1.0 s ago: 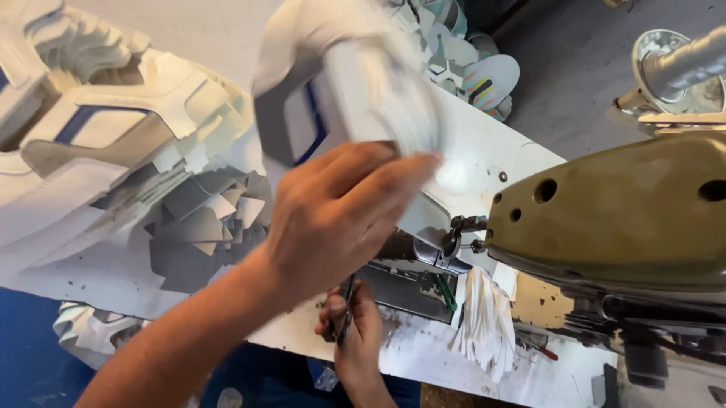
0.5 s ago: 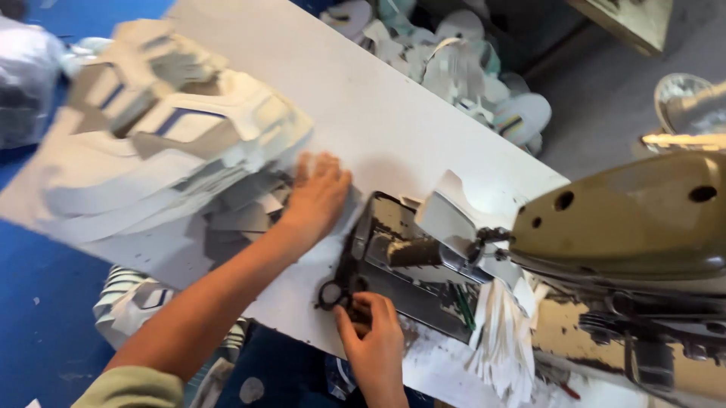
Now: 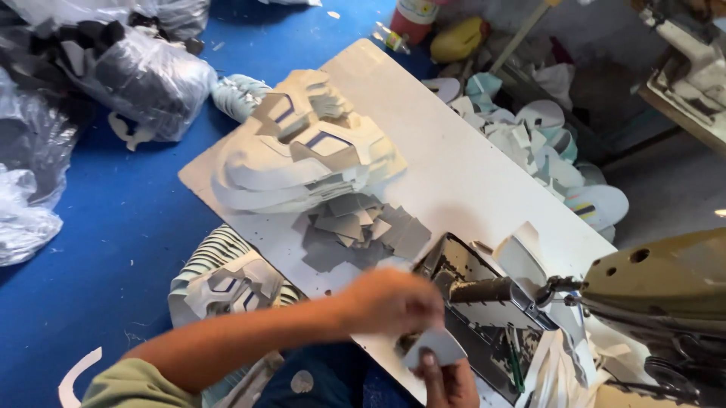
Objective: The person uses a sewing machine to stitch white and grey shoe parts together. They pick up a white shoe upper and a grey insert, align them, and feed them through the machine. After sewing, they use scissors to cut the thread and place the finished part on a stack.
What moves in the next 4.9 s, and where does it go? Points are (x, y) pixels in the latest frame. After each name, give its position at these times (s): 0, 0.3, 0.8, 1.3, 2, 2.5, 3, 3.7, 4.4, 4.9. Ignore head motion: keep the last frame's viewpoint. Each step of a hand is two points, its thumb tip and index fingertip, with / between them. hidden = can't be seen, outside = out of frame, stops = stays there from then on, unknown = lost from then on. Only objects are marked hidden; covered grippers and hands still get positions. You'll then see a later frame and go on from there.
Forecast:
small grey insert: (434, 348) (428, 385) (443, 401) outside (434, 402) (427, 400) outside (458, 397) (513, 294) (518, 280)
white shoe upper with blue stripes: (301, 142) (312, 141) (369, 119) (418, 399) outside outside outside outside (478, 350) (487, 337)
white shoe upper with grey heel insert: (535, 272) (535, 272) (535, 272) (535, 272) (535, 272) (535, 272) (535, 272) (535, 272) (535, 272) (524, 238)
left hand: (432, 305)/(436, 300) (309, 109)/(271, 86) (368, 116)/(340, 92) (399, 376)/(407, 350) outside outside/(419, 407) outside/(444, 382) outside/(498, 394) (525, 312)/(545, 294) (524, 309)/(545, 294)
right hand: (429, 355)/(440, 342) (427, 373)/(433, 368) outside/(444, 407) outside outside outside outside outside (497, 340)/(515, 342) (508, 338)/(537, 327)

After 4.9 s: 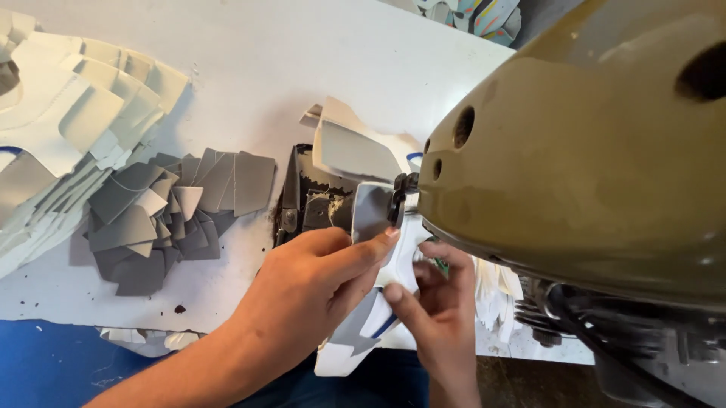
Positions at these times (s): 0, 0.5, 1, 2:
small grey insert: (372, 215) (383, 194) (368, 181) (368, 173)
white shoe upper with blue stripes: (380, 283) (393, 274) (418, 241) (424, 201)
white shoe upper with grey heel insert: (365, 145) (381, 117) (337, 113) (315, 137)
left hand: (377, 269)/(396, 235) (392, 234)/(387, 192) (385, 223)/(399, 172) (402, 208)/(386, 152)
right hand: (392, 287)/(424, 250) (414, 259)/(430, 227) (439, 238)/(446, 215) (469, 281)/(486, 277)

